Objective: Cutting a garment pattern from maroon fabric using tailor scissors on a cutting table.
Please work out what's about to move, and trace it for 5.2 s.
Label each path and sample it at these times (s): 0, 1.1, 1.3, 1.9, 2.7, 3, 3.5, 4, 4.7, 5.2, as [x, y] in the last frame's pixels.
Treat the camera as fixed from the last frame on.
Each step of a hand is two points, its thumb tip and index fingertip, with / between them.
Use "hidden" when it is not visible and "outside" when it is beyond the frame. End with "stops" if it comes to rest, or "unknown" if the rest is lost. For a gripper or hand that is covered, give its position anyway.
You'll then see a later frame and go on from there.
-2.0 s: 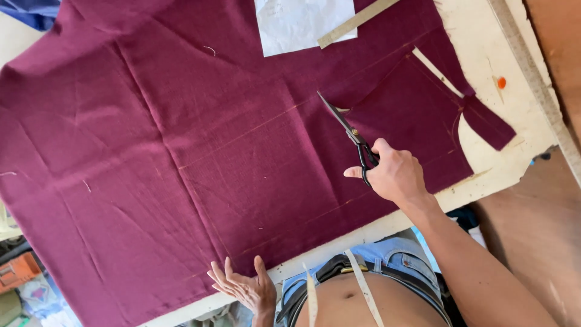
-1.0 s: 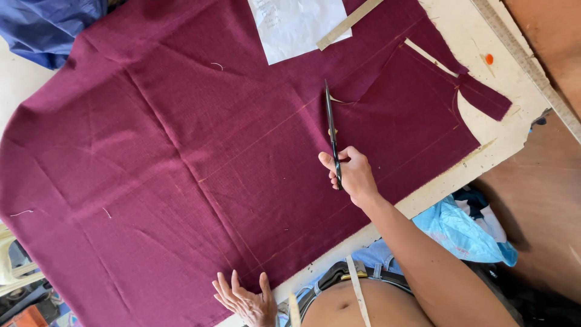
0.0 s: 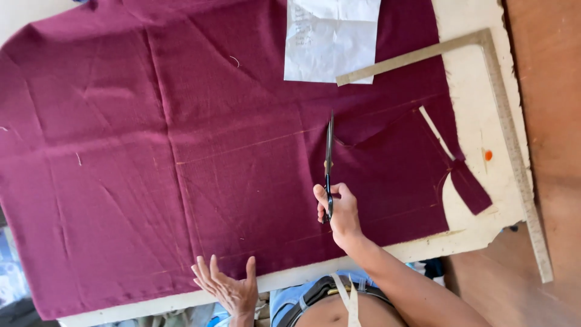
black-handled tailor scissors: [329, 169] [382, 102] [376, 102] [375, 98] [335, 110] [327, 110] [303, 119] [285, 124] [253, 133] [225, 141]
left hand: [252, 259]/[212, 258] [263, 245]/[212, 259] stops
right hand: [315, 185]/[325, 194] [415, 114]/[407, 106] [409, 111]/[399, 104] [410, 111]/[399, 101] [366, 119]/[362, 105] [354, 122]/[353, 107] [331, 130]/[330, 115] [312, 134]/[312, 120] [277, 141]/[278, 127] [251, 148]/[249, 136]

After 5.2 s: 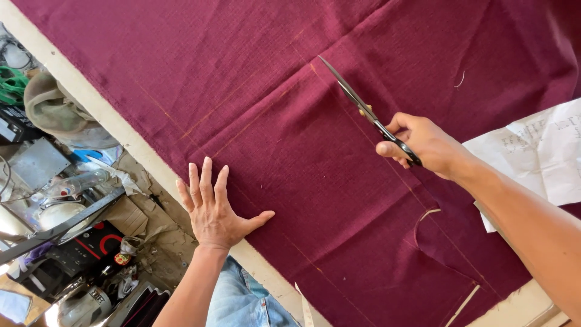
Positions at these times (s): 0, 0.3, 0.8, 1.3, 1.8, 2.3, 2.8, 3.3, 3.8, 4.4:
black-handled tailor scissors: [367, 112] [358, 101] [346, 89] [321, 82] [161, 256] [115, 177] [116, 168] [139, 148] [181, 125] [212, 85]
left hand: [272, 214]/[227, 168] [270, 213]/[226, 167] [269, 213]/[224, 167] [264, 212]/[215, 165] [113, 135]/[85, 81] [118, 108]/[110, 34] [118, 112]/[110, 34] [120, 111]/[113, 33] [124, 112]/[118, 36] [124, 110]/[119, 33]
right hand: [378, 150]/[384, 138] [365, 137]/[373, 126] [350, 125]/[361, 114] [317, 124]/[340, 123] [133, 284]/[146, 270] [66, 186]/[89, 190] [63, 172]/[89, 186] [93, 147]/[115, 165] [141, 128]/[157, 148] [178, 83]/[188, 109]

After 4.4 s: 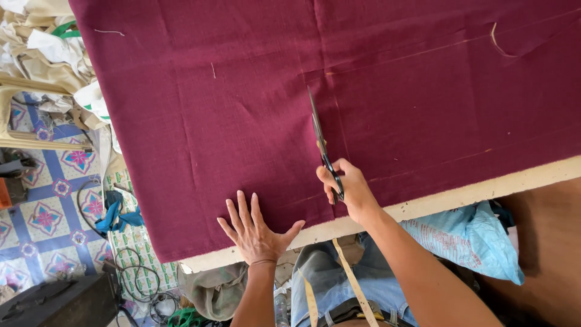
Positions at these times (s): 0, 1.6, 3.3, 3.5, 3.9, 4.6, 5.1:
black-handled tailor scissors: [322, 148] [567, 189] outside outside outside outside outside
maroon garment panel: hidden [404, 133] [404, 133] [404, 133] [404, 133] [407, 136] [429, 138]
left hand: [299, 222]/[255, 194] [310, 206]/[276, 195] [472, 171]/[454, 157] [392, 184]/[367, 169] [384, 182]/[361, 165] [366, 188]/[340, 180] [385, 186]/[344, 185]
right hand: [315, 169]/[326, 176] [572, 220]/[579, 211] outside outside outside outside outside

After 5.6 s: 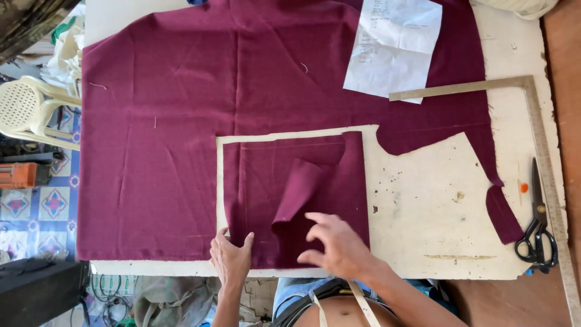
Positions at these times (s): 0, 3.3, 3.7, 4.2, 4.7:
maroon garment panel: [295, 200] [227, 165] stops
paper sheet with notes and photo: [393, 48] [387, 76] outside [340, 30] [326, 37]
left hand: [251, 235]/[227, 230] [193, 193]/[195, 193] [202, 186]/[204, 192] [206, 188]/[206, 193] [206, 192]/[207, 198]
right hand: [304, 253]/[315, 238] [419, 48]/[429, 52] outside [313, 79]/[317, 72] [305, 85]/[307, 73]

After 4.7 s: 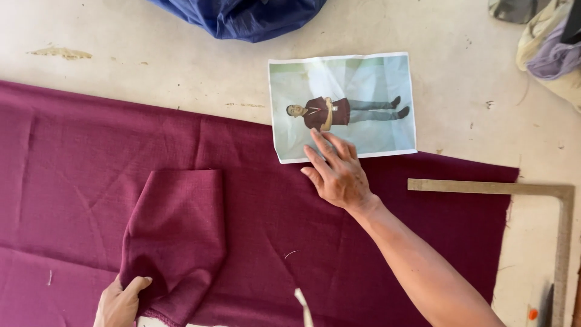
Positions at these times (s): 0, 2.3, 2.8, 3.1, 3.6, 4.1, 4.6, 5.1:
maroon garment panel: [174, 241] [160, 215] [170, 226] [170, 235] [171, 237] [176, 242] [253, 285] [321, 293]
large maroon fabric sheet: [250, 232] [250, 232] [250, 232] [250, 232] [261, 229] [262, 245] [241, 273] [241, 273]
paper sheet with notes and photo: [342, 107] [398, 69] stops
metal L-square ruler: [565, 223] [560, 224] [556, 218] [573, 215] outside stops
left hand: [146, 279]/[149, 280] [129, 257]/[138, 255] [145, 262]/[145, 259] [146, 271]/[144, 270] [148, 277]/[146, 274] [151, 283]/[154, 280] [285, 323]/[272, 295] [292, 322]/[282, 290]
right hand: [302, 168]/[307, 149] [548, 301]/[561, 295] [560, 280]/[571, 271] [559, 274]/[569, 257] [502, 182]/[522, 159] [401, 325]/[435, 301] outside/[304, 320] outside/[371, 296]

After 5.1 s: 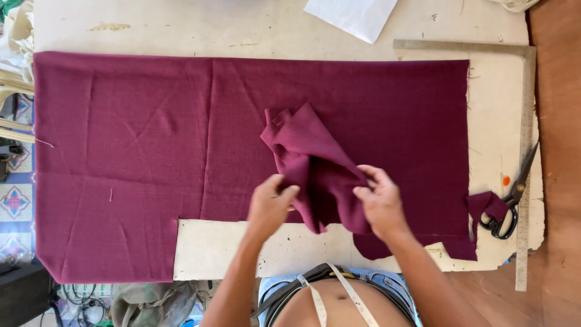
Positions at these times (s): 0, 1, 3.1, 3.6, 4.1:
maroon garment panel: [318, 168] [306, 176] [344, 219] [346, 194] [339, 171]
left hand: [297, 187]/[288, 176] [247, 226]/[241, 230] [107, 228]/[104, 213] [112, 205]/[108, 176] [177, 242]/[175, 233]
right hand: [355, 190]/[358, 167] [316, 198]/[325, 197] unknown

